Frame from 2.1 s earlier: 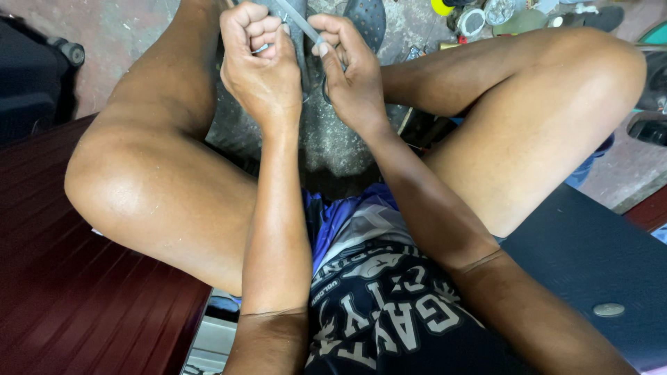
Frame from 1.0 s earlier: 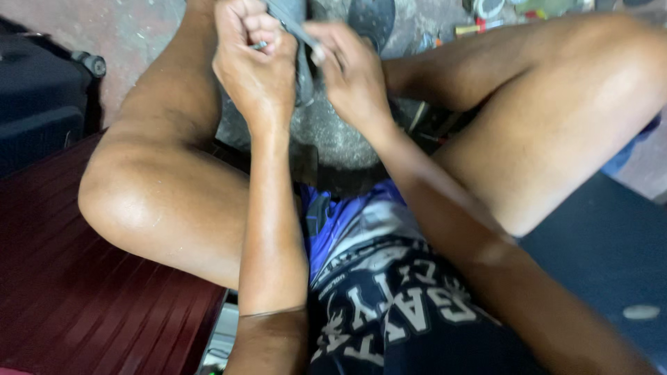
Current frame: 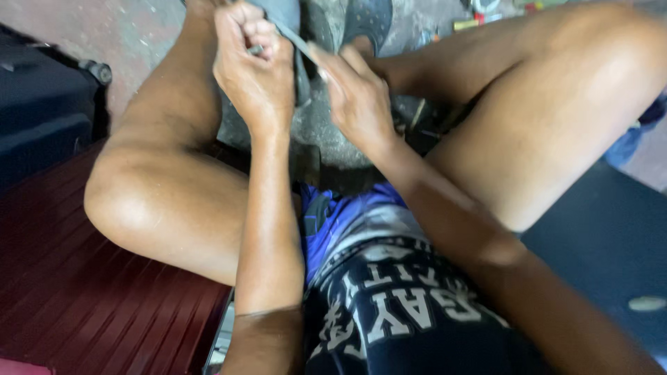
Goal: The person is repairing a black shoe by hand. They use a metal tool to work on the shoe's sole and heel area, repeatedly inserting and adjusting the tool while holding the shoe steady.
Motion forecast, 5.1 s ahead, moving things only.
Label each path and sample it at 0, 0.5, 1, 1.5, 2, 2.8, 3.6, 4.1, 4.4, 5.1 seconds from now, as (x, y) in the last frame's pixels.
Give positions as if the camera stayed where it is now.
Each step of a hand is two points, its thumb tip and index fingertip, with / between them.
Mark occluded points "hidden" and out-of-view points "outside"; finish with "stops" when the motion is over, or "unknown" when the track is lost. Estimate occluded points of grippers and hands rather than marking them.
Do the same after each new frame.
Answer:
flat metal file: (297, 41) (292, 42) (295, 48) (284, 33) (297, 22) (297, 45) (278, 26) (296, 28) (297, 41) (285, 31)
left hand: (266, 32)/(255, 19) (270, 35)/(258, 23) (270, 33)/(255, 24) (271, 32)/(257, 23) (269, 33)/(255, 27) (266, 31)/(253, 24) (272, 34)/(256, 25) (271, 35)/(258, 27) (269, 34)/(262, 32) (271, 34)/(263, 36)
right hand: (317, 61)/(302, 33) (317, 64)/(306, 35) (322, 67)/(300, 39) (318, 59)/(298, 33) (314, 44)/(299, 17) (320, 63)/(300, 33) (311, 55)/(291, 24) (314, 47)/(298, 18) (325, 69)/(305, 40) (305, 45)/(287, 16)

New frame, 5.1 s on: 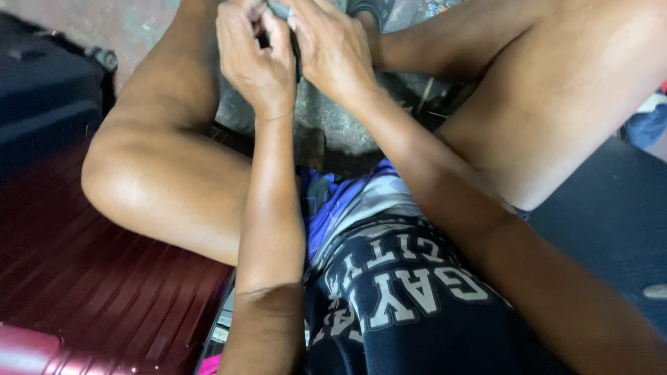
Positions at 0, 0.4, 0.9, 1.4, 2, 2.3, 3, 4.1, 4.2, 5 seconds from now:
flat metal file: (280, 10) (313, 25) (299, 27) (297, 18) (294, 23) (302, 30) (297, 16) (299, 12) (302, 15) (294, 24)
left hand: (267, 14)/(258, 16) (268, 16)/(258, 15) (269, 17)/(258, 12) (271, 20)/(260, 16) (270, 18)/(262, 15) (271, 19)/(262, 17) (263, 12)/(245, 13) (256, 14)/(237, 1) (256, 17)/(237, 6) (265, 17)/(248, 17)
right hand: (301, 24)/outside (339, 55)/(325, 31) (320, 45)/(303, 15) (316, 34)/(308, 10) (313, 37)/(295, 7) (322, 41)/(307, 15) (312, 29)/(309, 9) (314, 25)/(314, 4) (315, 31)/(318, 18) (300, 35)/(303, 18)

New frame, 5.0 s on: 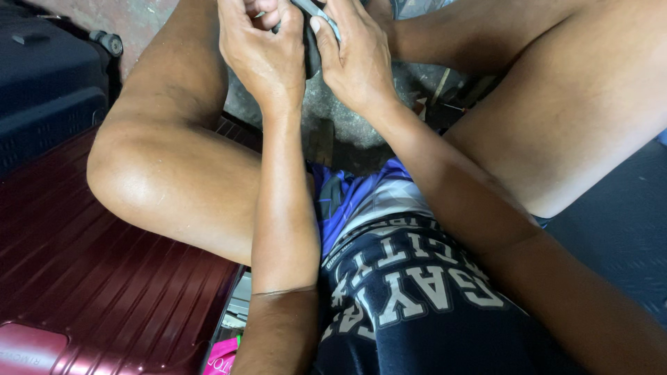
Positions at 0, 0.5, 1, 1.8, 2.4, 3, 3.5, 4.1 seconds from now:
right hand: (319, 23)/(323, 4) (321, 26)/(328, 12) (326, 19)/(332, 11) (327, 20)/outside (334, 28)/outside (324, 21)/outside (321, 9)/outside (322, 23)/outside

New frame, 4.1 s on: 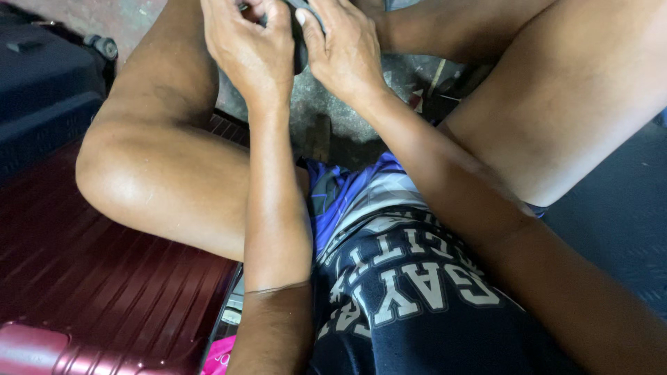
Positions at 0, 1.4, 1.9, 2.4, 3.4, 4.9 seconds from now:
flat metal file: (299, 5) hidden hidden outside hidden (530, 99)
small black heel tip with metal pin: hidden hidden hidden hidden outside (446, 159)
left hand: outside/(250, 1) outside (270, 0)/(264, 6) outside/(262, 2) (312, 22)/(273, 20) (434, 175)/(426, 131)

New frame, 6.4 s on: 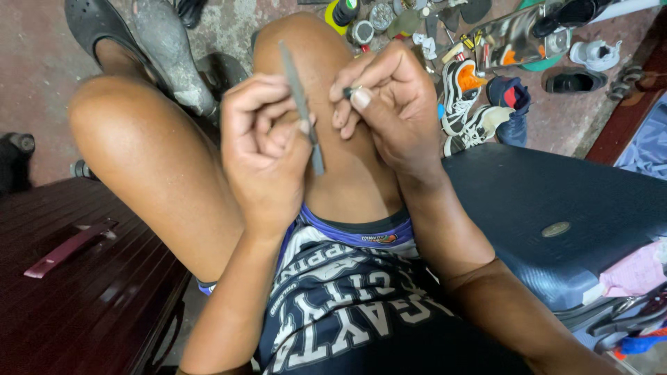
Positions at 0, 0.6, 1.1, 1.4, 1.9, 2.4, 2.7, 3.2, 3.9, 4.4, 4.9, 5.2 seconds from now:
flat metal file: (301, 107) (293, 208) (290, 143) (297, 131) (324, 118) (319, 108) (320, 98) stops
small black heel tip with metal pin: (348, 93) (336, 102) (338, 111) (337, 113) (335, 107) (329, 108) (326, 109) (321, 110) hidden hidden (321, 112) (321, 112)
left hand: (302, 124)/(276, 85) (278, 188)/(290, 168) (293, 153)/(284, 109) (294, 151)/(301, 115) (299, 146)/(318, 97) (291, 129)/(313, 86) (288, 129)/(310, 76) (295, 120)/(321, 70) (302, 120)/(324, 70) (301, 117)/(322, 70) (304, 120)/(322, 70) (321, 114)/(327, 70)
right hand: (358, 87)/(363, 85) (351, 100)/(340, 95) (354, 111)/(345, 104) (346, 114)/(345, 105) (338, 111)/(343, 103) (327, 85)/(330, 82) (334, 83)/(333, 83) (337, 116)/(337, 108) (333, 95)/(338, 90) (325, 107)/(327, 99) (334, 113)/(332, 106) (333, 120)/(334, 111)

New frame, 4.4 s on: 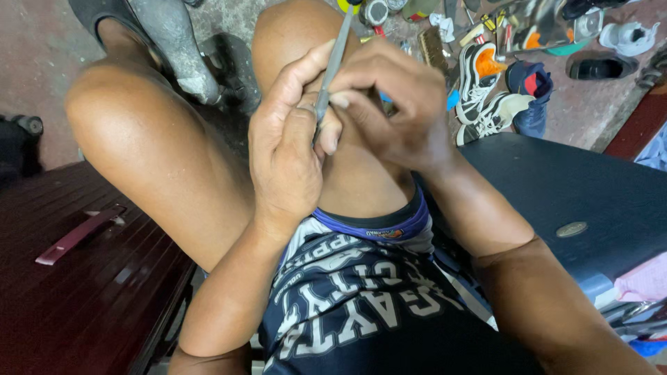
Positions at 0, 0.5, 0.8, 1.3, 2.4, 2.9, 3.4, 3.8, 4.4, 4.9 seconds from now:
small black heel tip with metal pin: hidden (328, 90) (328, 91) (337, 87) hidden (336, 80) (339, 85) (350, 51) (346, 68) (343, 82)
left hand: (306, 95)/(330, 42) (309, 99)/(330, 41) (328, 93)/(335, 41) (321, 96)/(339, 43) (316, 99)/(332, 46) (321, 95)/(336, 46) (322, 102)/(336, 46) (325, 101)/(338, 42) (321, 97)/(337, 33) (325, 103)/(337, 35)
right hand: (332, 84)/(336, 76) (342, 92)/(340, 83) (341, 100)/(343, 90) (343, 88)/(348, 80) (346, 73)/(346, 69) (346, 90)/(349, 79) (347, 86)/(349, 75) (349, 70)/(353, 65) (357, 70)/(355, 67) (345, 92)/(352, 78)

